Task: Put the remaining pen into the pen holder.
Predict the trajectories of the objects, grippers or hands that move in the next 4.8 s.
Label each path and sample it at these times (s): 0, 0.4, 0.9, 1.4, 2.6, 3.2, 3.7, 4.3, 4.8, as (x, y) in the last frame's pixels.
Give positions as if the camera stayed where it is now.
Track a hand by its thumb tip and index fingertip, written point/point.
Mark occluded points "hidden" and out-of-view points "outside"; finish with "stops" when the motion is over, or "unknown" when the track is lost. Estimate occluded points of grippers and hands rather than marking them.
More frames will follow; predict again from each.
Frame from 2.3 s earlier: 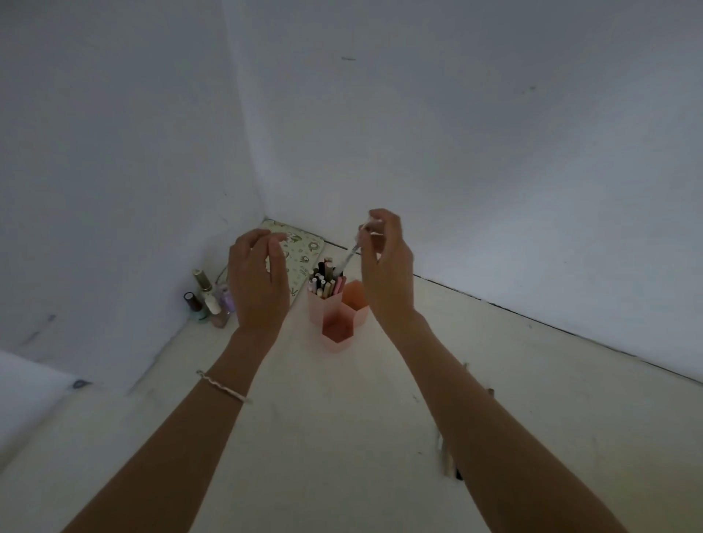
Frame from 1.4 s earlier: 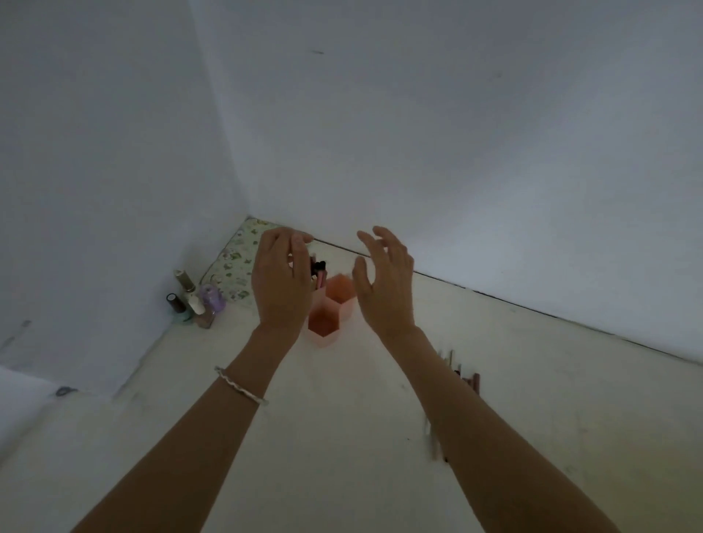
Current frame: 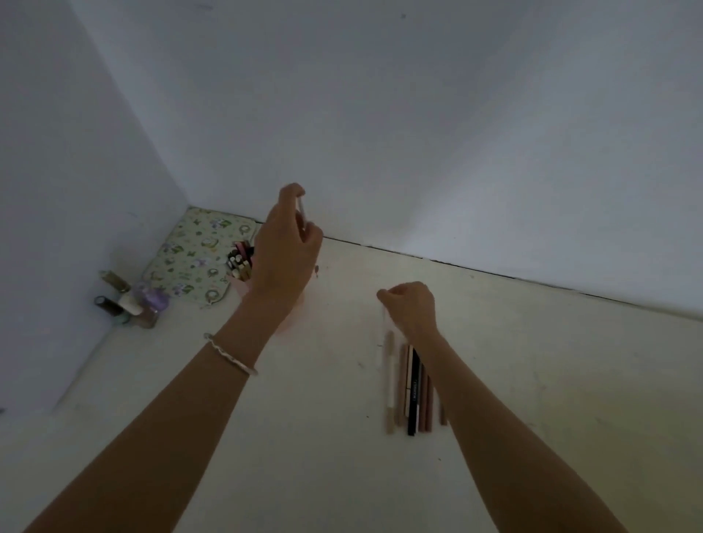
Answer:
white pen: (383, 321) (350, 237) (282, 262) (282, 262) (282, 262) (282, 262) (282, 262) hidden hidden
cream pen with beige ends: (389, 382) (389, 382) (389, 382) (335, 336) (280, 246) stops
thin beige pen: hidden hidden hidden (409, 336) (312, 240) (295, 246) stops
dusty pink pen: (401, 385) (401, 385) (401, 385) (401, 385) (401, 385) (381, 390) (377, 301) (269, 265) (269, 265)
slim rose-brown pen: (443, 409) (443, 409) (443, 409) (443, 409) (443, 409) (443, 409) (448, 388) (324, 247) (287, 264)
left hand: (309, 224)/(303, 194) (259, 220)/(263, 197) (305, 281)/(311, 276) (347, 317)/(338, 311) (236, 205)/(238, 167) (387, 356)/(372, 330) (382, 283)/(384, 262) (258, 216)/(261, 196) (356, 281)/(362, 267)
right hand: (383, 299)/(394, 314) (363, 214)/(359, 218) (335, 242)/(339, 227) (420, 307)/(426, 315) (320, 224)/(321, 227) (433, 285)/(428, 274) (449, 352)/(448, 348) (345, 232)/(351, 222) (391, 255)/(389, 237)

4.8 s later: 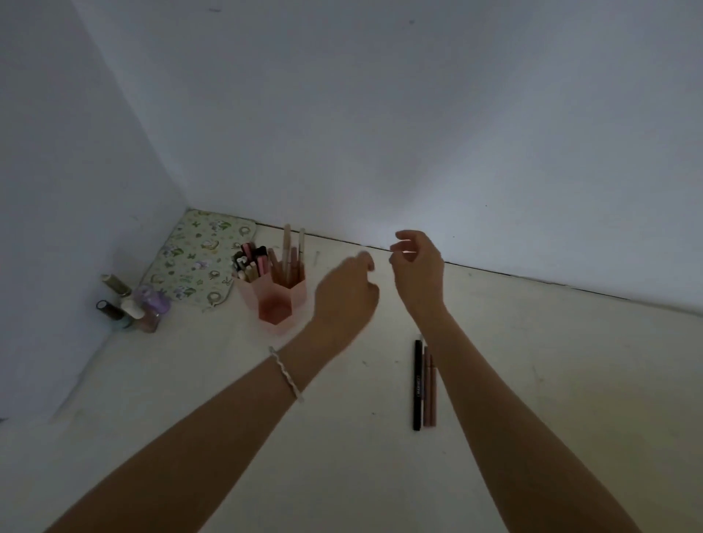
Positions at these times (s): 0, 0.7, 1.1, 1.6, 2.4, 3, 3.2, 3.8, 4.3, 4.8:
black pen: (417, 385) (414, 344) (365, 249) (291, 262) stops
rose-brown pen: (434, 390) (434, 390) (446, 359) (358, 272) (303, 265) (303, 265) (303, 265) hidden hidden hidden
thin silver pen: (423, 379) (423, 379) (423, 379) (423, 379) (418, 383) (410, 268) (381, 235) (284, 229) (282, 255) (282, 255)
rose-brown pen: (427, 387) (427, 387) (427, 387) (427, 387) (427, 387) (427, 387) (440, 378) (359, 268) (300, 263) (304, 271)
left hand: (365, 280)/(370, 267) (419, 325)/(405, 306) (362, 230)/(353, 195) (271, 231)/(269, 190) (421, 350)/(411, 341) (411, 292)/(405, 279) (389, 248)/(386, 246) (288, 236)/(283, 199) (236, 217)/(238, 183) (275, 284)/(235, 244)
right hand: (398, 254)/(396, 237) (459, 350)/(457, 345) (442, 332)/(447, 324) (380, 255)/(389, 243) (465, 276)/(458, 256) (452, 340)/(460, 332) (434, 351)/(434, 332) (377, 251)/(381, 233) (311, 256)/(308, 242) (261, 337)/(310, 268)

